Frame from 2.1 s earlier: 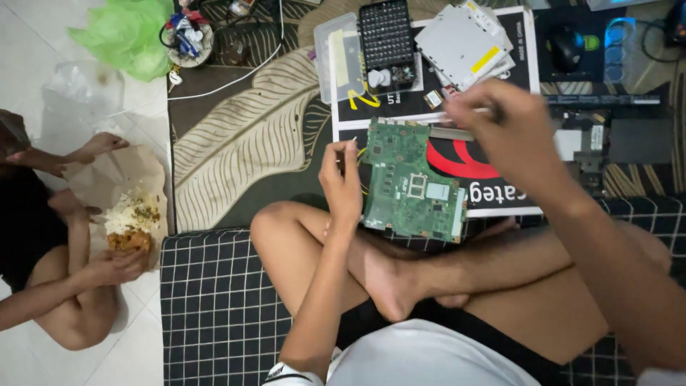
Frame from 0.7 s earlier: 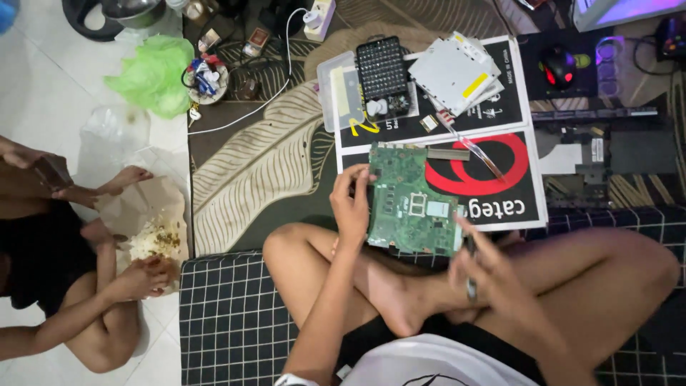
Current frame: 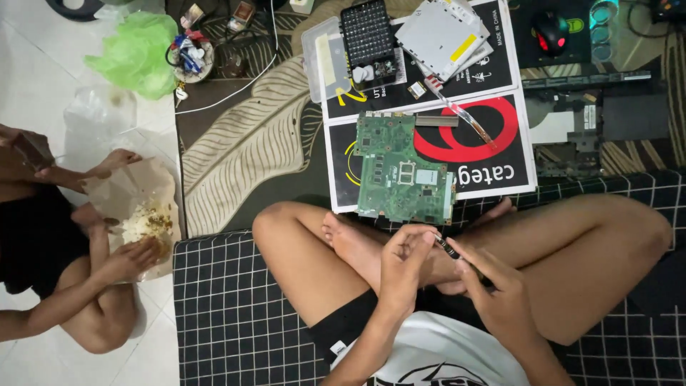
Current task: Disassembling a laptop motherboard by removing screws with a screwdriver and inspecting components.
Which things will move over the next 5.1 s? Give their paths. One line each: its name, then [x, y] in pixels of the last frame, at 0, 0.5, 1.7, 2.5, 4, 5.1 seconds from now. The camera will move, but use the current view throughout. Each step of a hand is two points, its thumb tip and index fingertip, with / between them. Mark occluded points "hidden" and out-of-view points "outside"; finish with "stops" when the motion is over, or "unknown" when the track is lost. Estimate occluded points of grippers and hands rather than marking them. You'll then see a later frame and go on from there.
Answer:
green laptop motherboard: [402, 169] [402, 169] [401, 192] [398, 184] [394, 195] [392, 194]
precision screwdriver: [463, 261] [474, 263] [539, 251] [497, 115] [461, 130] [454, 133]
left hand: [430, 240]/[434, 232] [440, 244]/[444, 235] [374, 229]/[378, 220] [360, 193]/[337, 158] [441, 169]/[432, 143] [440, 171]/[428, 142]
right hand: [458, 273]/[452, 244] [473, 274]/[463, 246] [525, 268]/[507, 244] [466, 134]/[529, 96] [440, 141]/[473, 115] [442, 140]/[459, 118]

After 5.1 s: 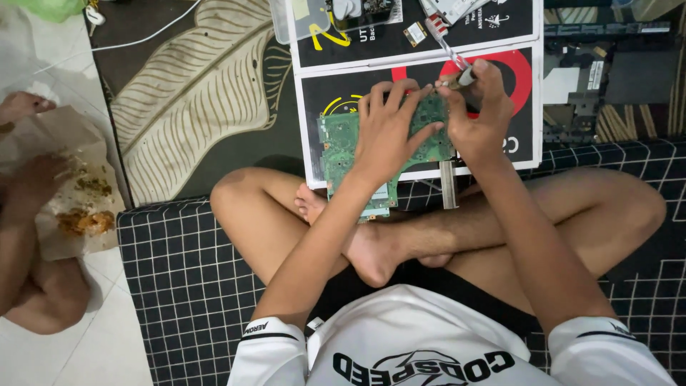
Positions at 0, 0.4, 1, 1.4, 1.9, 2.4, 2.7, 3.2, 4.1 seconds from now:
green laptop motherboard: [377, 153] [378, 155] [392, 164] [407, 175] [471, 187] [485, 168] [485, 171] [485, 172] [497, 174]
precision screwdriver: [463, 78] [459, 84] [492, 114] [497, 208] [514, 238] [540, 223] [564, 232] [565, 243] [565, 251]
left hand: [438, 125]/[425, 87] [434, 128]/[424, 89] [424, 116]/[414, 93] [394, 159]/[384, 148] [478, 213]/[499, 198] [505, 204]/[535, 176] [519, 209]/[547, 183] [513, 212]/[545, 182] [528, 220]/[543, 200]
right hand: [444, 86]/[476, 60] [431, 98]/[472, 67] [452, 111]/[500, 108] [467, 251]/[482, 225] [539, 252]/[516, 230] [565, 239]/[525, 212] [574, 251]/[556, 214] [548, 241]/[570, 224] [582, 237]/[526, 243]

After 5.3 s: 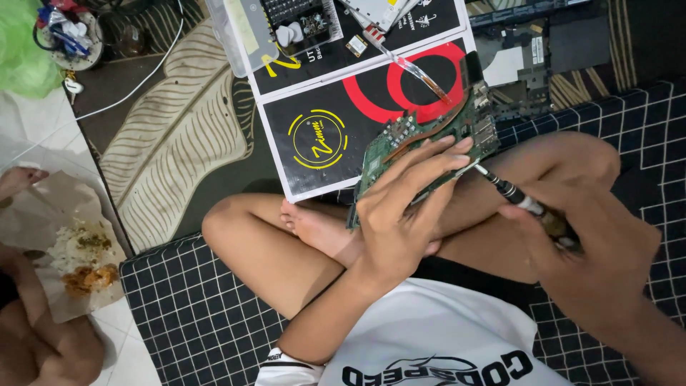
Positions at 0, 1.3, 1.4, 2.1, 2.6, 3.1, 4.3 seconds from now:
green laptop motherboard: [423, 148] [424, 147] [424, 146] [423, 148] [426, 145] [425, 145] [480, 142]
precision screwdriver: [530, 206] [530, 203] [531, 207] [524, 200] [531, 204] [535, 206] [535, 162]
left hand: [458, 183]/[461, 160] [464, 187]/[459, 181] [462, 186]/[461, 175] [461, 186]/[459, 180] [462, 187]/[460, 178] [463, 189]/[462, 181] [484, 137]/[529, 106]
right hand: [509, 215]/[526, 195] [530, 201]/[535, 196] [489, 223]/[544, 190] [526, 204]/[520, 207] [499, 216]/[546, 150] [516, 208]/[547, 196] [558, 173]/[527, 154]

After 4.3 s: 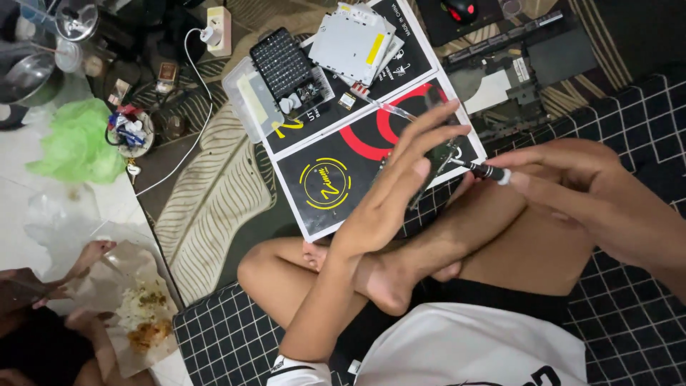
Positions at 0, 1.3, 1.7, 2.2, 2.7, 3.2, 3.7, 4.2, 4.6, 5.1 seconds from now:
green laptop motherboard: [429, 166] [396, 187] [397, 189] [397, 185] [396, 188] [396, 188] [393, 188] [396, 188] [397, 175] [380, 178]
precision screwdriver: [504, 177] [513, 182] [504, 191] [503, 183] [514, 191] [512, 182] [503, 182] [512, 182] [519, 144] [462, 173]
left hand: [427, 162]/[464, 133] [425, 134]/[442, 151] [426, 139]/[441, 152] [424, 134]/[441, 147] [428, 134]/[445, 146] [426, 133]/[444, 149] [422, 131]/[441, 147] [426, 132]/[442, 148] [405, 131]/[404, 133] [380, 165]/[388, 147]
right hand: [524, 184]/[496, 171] [508, 191]/[500, 160] [504, 173]/[488, 209] [500, 180]/[493, 162] [516, 171]/[503, 208] [502, 199]/[489, 174] [499, 184]/[492, 163] [502, 196]/[493, 173] [493, 158]/[483, 133] [420, 166]/[415, 149]

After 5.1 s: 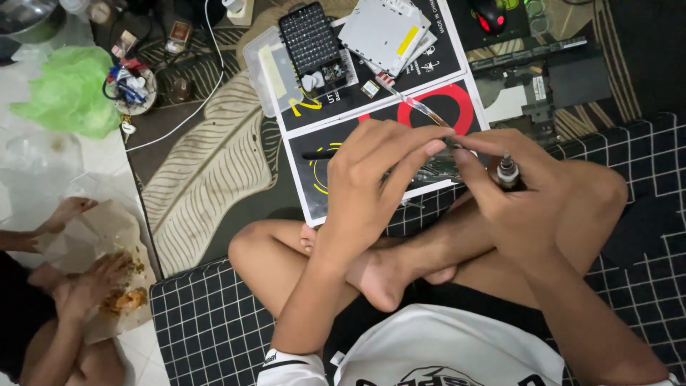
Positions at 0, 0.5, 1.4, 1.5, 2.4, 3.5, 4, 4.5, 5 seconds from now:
green laptop motherboard: [423, 166] [420, 170] [415, 175] [414, 176] [414, 175] [396, 248] [384, 298] [391, 297] [402, 306]
precision screwdriver: [507, 172] [499, 175] [493, 177] [495, 176] [493, 177] [461, 198] [462, 248] [462, 248] [488, 242]
left hand: [432, 151]/[443, 133] [429, 159]/[437, 139] [430, 166]/[427, 146] [429, 165]/[425, 145] [428, 168]/[423, 146] [370, 186]/[366, 164] [374, 236]/[384, 226] [387, 241]/[396, 230] [409, 251]/[415, 236]
right hand: [462, 161]/[462, 141] [451, 166]/[454, 146] [449, 166]/[451, 149] [447, 167]/[450, 149] [448, 166]/[447, 151] [468, 226]/[441, 182] [479, 265]/[451, 230] [475, 262]/[453, 232] [505, 237]/[482, 259]

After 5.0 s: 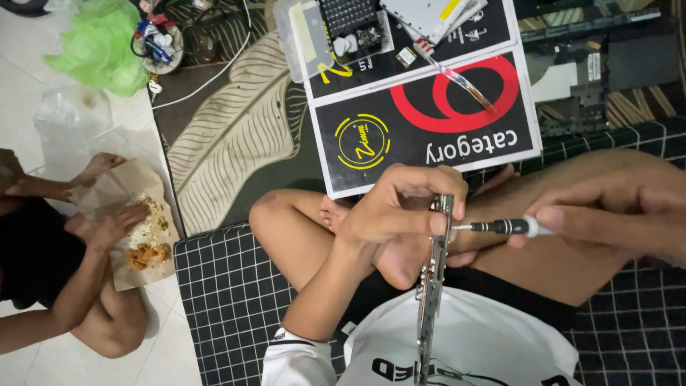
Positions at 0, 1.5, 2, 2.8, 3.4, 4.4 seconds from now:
green laptop motherboard: [432, 287] [442, 289] [447, 291] [448, 287] [432, 220] [422, 237]
precision screwdriver: [531, 226] [542, 238] [543, 247] [528, 236] [491, 203] [561, 154]
left hand: [446, 229]/[454, 213] [450, 242]/[457, 224] [455, 243]/[461, 227] [453, 230]/[460, 214] [446, 152]/[429, 118] [412, 218]/[422, 213]
right hand: [553, 222]/[521, 244] [535, 260]/[515, 225] [551, 256]/[517, 230] [540, 251]/[505, 228] [452, 214]/[458, 203] [514, 155]/[541, 150]

